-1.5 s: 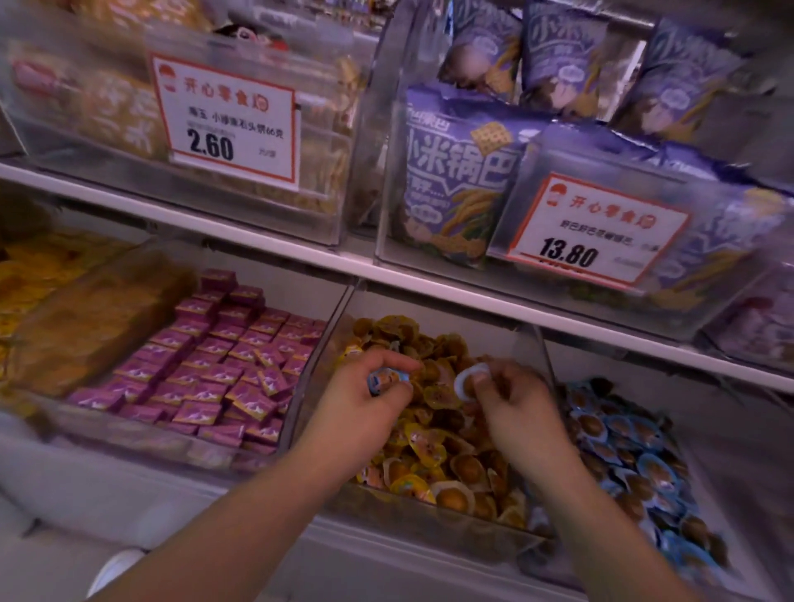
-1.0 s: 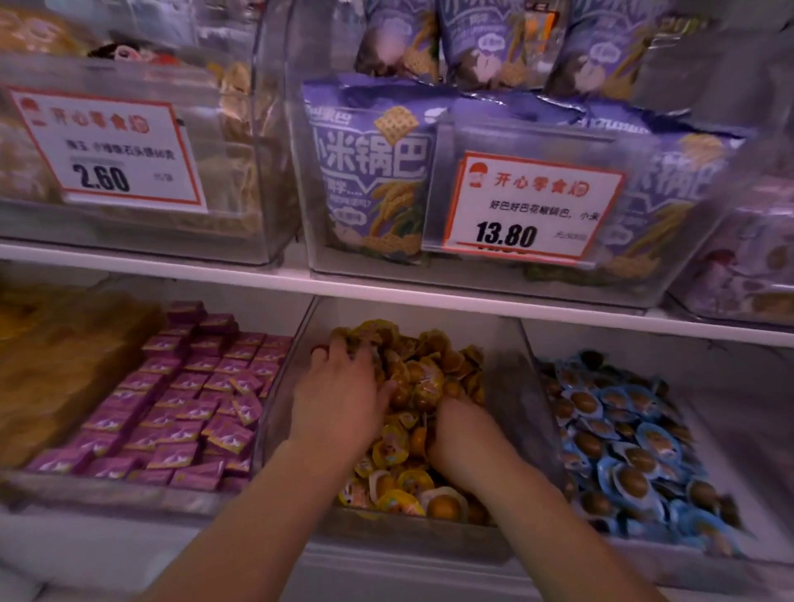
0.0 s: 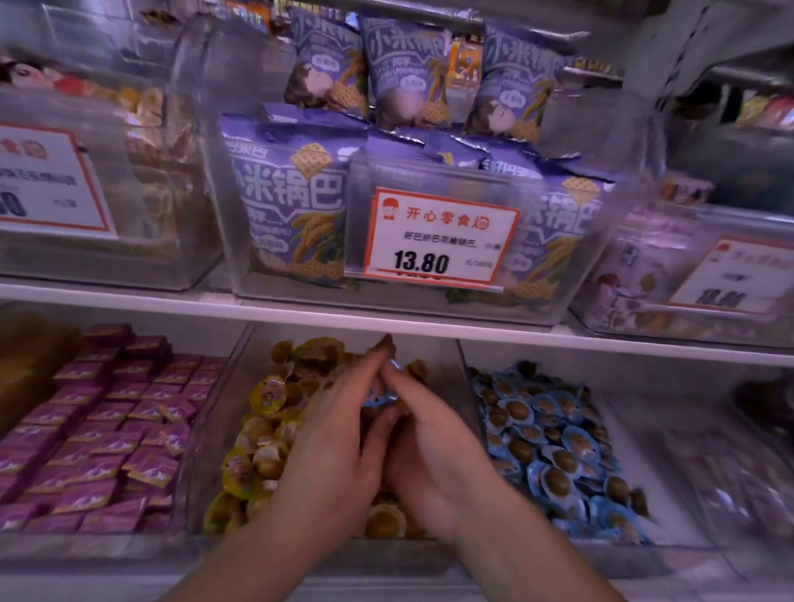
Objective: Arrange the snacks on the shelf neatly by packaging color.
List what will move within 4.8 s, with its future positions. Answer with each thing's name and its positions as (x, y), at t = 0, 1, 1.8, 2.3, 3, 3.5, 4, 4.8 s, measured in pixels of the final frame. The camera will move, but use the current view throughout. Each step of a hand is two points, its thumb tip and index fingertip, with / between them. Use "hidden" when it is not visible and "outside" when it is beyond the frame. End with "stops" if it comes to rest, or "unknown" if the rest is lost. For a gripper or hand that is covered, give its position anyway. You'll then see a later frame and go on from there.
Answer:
blue-rimmed egg-shaped snack cup: hidden hidden (350, 438) (279, 397) (269, 414) (248, 403) (266, 403) (257, 406)
left hand: (394, 403)/(397, 338) (313, 427)/(325, 411) (332, 472)/(345, 413) (289, 407)/(283, 383) (281, 421)/(284, 395) (264, 408)/(266, 379) (264, 405)/(271, 381) (268, 410)/(276, 388)
right hand: (380, 367)/(350, 364) (534, 370)/(512, 356) (359, 434)/(344, 416) (399, 373)/(409, 368) (348, 350)/(321, 370) (321, 413)/(305, 422) (358, 408)/(342, 387) (324, 435)/(323, 407)

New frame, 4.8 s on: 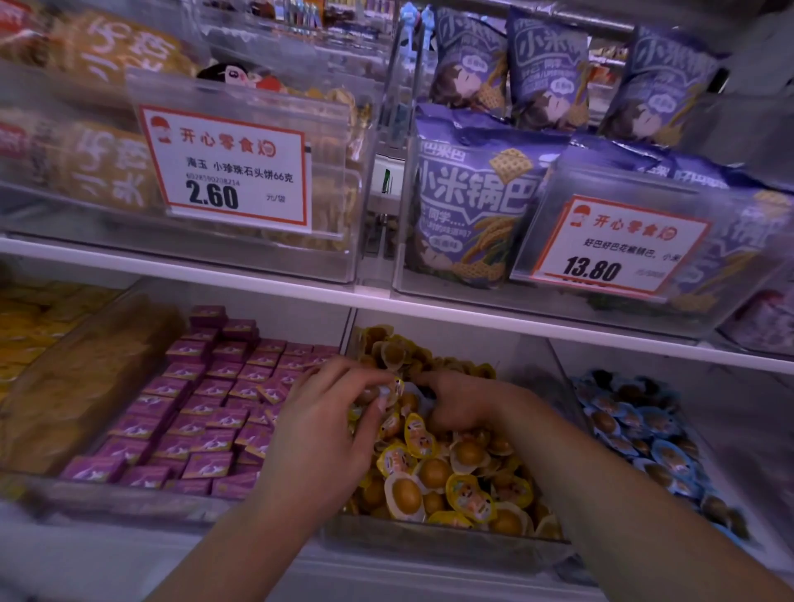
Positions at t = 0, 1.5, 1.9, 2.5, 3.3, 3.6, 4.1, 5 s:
blue-rimmed egg-shaped snack cup: (373, 395) (417, 419) (450, 437) (476, 424) hidden hidden hidden hidden
blue-rimmed egg-shaped snack cup: hidden (456, 428) (456, 428) (456, 428) (456, 428) (416, 426) (422, 387) (389, 420)
left hand: (382, 399)/(392, 379) (446, 414)/(444, 398) (475, 442)/(458, 435) (469, 449)/(478, 368) (422, 443)/(439, 419) (410, 430)/(431, 404) (420, 383)/(420, 358) (402, 390)/(419, 385)
right hand: (412, 426)/(402, 399) (524, 406)/(489, 392) (527, 498)/(534, 485) (470, 375)/(437, 382) (705, 391)/(663, 404) (568, 365)/(544, 347) (478, 375)/(469, 362) (422, 398)/(417, 376)

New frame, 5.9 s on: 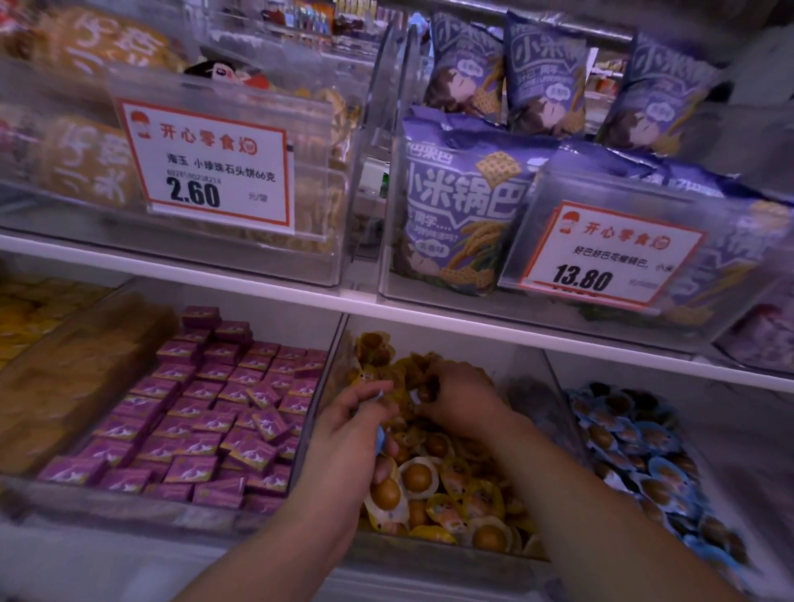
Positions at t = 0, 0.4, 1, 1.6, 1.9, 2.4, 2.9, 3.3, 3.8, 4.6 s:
blue-rimmed egg-shaped snack cup: (378, 431) (417, 394) hidden hidden hidden hidden hidden hidden hidden hidden
blue-rimmed egg-shaped snack cup: (422, 395) (470, 458) (610, 401) hidden hidden hidden hidden hidden hidden hidden
blue-rimmed egg-shaped snack cup: hidden hidden hidden hidden hidden (345, 399) (345, 399) (345, 399) (353, 398) (420, 351)
left hand: (386, 406)/(398, 385) (421, 404)/(431, 361) (496, 438)/(508, 427) (350, 406)/(360, 375) (327, 414)/(344, 385) (327, 413)/(348, 389) stops
right hand: (410, 399)/(424, 388) (465, 424)/(446, 417) (607, 373)/(596, 360) (561, 367)/(542, 351) (332, 415)/(321, 399) (434, 418)/(445, 392) (405, 403)/(409, 369) (429, 348)/(423, 342) (338, 407)/(338, 397) (414, 353)/(408, 347)

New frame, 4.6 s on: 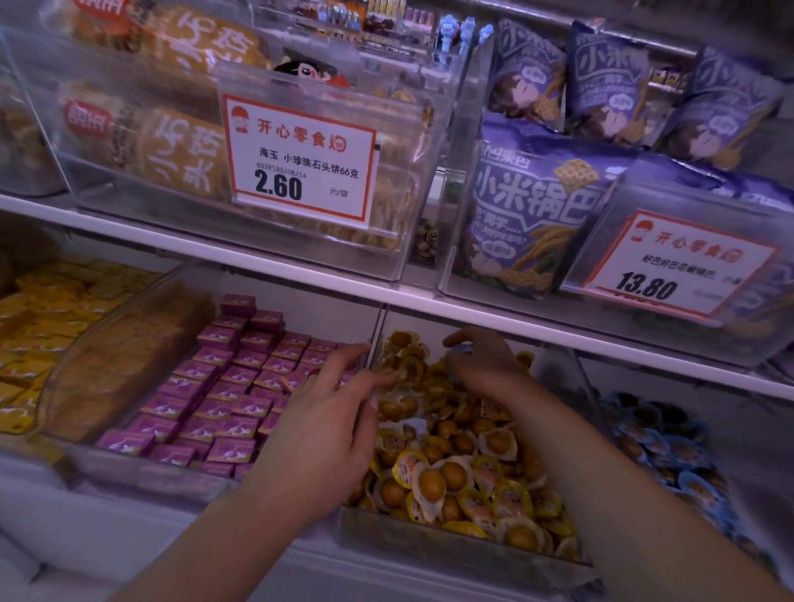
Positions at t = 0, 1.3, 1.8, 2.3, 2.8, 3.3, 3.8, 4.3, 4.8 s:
blue-rimmed egg-shaped snack cup: (460, 350) outside hidden hidden hidden hidden hidden hidden hidden
blue-rimmed egg-shaped snack cup: hidden hidden hidden hidden hidden hidden (417, 466) (417, 466) (493, 388)
left hand: (374, 402)/(392, 384) (631, 459)/(619, 390) (554, 440)/(560, 429) (375, 438)/(374, 371) stops
right hand: (445, 352)/(439, 345) (611, 409)/(597, 414) outside/(780, 442) (369, 501)/(365, 431) (425, 398)/(433, 355) (409, 476)/(373, 430) (448, 420)/(421, 372) (410, 473)/(401, 416) (485, 384)/(478, 322)

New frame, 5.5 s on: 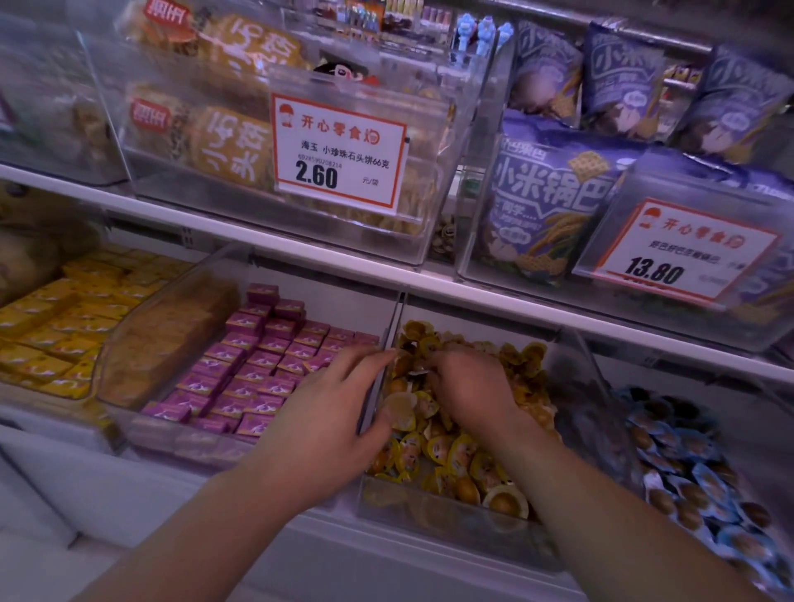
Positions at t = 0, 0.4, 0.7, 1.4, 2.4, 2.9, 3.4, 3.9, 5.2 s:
blue-rimmed egg-shaped snack cup: (529, 402) (548, 425) (648, 446) hidden hidden hidden hidden hidden hidden
blue-rimmed egg-shaped snack cup: (419, 371) (526, 405) (672, 403) hidden hidden hidden hidden hidden hidden
blue-rimmed egg-shaped snack cup: hidden hidden hidden hidden (424, 438) (442, 397) (405, 387) (403, 385) (591, 443)
left hand: (390, 409)/(398, 351) (511, 433)/(513, 382) (597, 468)/(597, 408) (470, 399)/(479, 387) (392, 429)/(412, 399) (446, 421)/(453, 377) (424, 403)/(424, 372) (425, 404)/(420, 370) (536, 489)/(510, 517)
right hand: (434, 367)/(426, 366) (515, 390)/(506, 405) (589, 392)/(569, 389) (666, 367)/(635, 369) (416, 449)/(403, 419) (440, 417)/(427, 362) (400, 467)/(372, 480) (374, 463)/(369, 494) (566, 426)/(557, 424)

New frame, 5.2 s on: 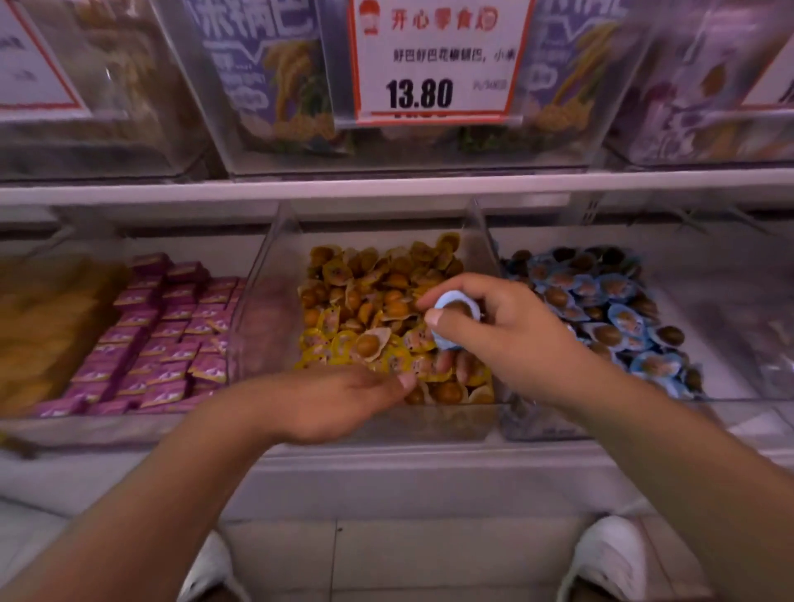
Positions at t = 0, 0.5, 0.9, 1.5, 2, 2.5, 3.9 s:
blue-rimmed egg-shaped snack cup: (454, 318) (435, 328) (429, 317) hidden hidden hidden hidden
blue-rimmed egg-shaped snack cup: hidden (377, 398) (395, 305) hidden hidden hidden hidden
left hand: (417, 377)/(417, 407) (382, 387)/(376, 409) (406, 319)/(400, 286) (479, 380)/(483, 327) (419, 372)/(424, 339) (438, 380)/(437, 373) (398, 304)/(387, 269)
right hand: (426, 308)/(419, 309) (406, 333)/(400, 327) (413, 275)/(384, 300) (609, 284)/(596, 278) (506, 277)/(495, 263) (496, 289)/(487, 258) (475, 263)/(469, 230)

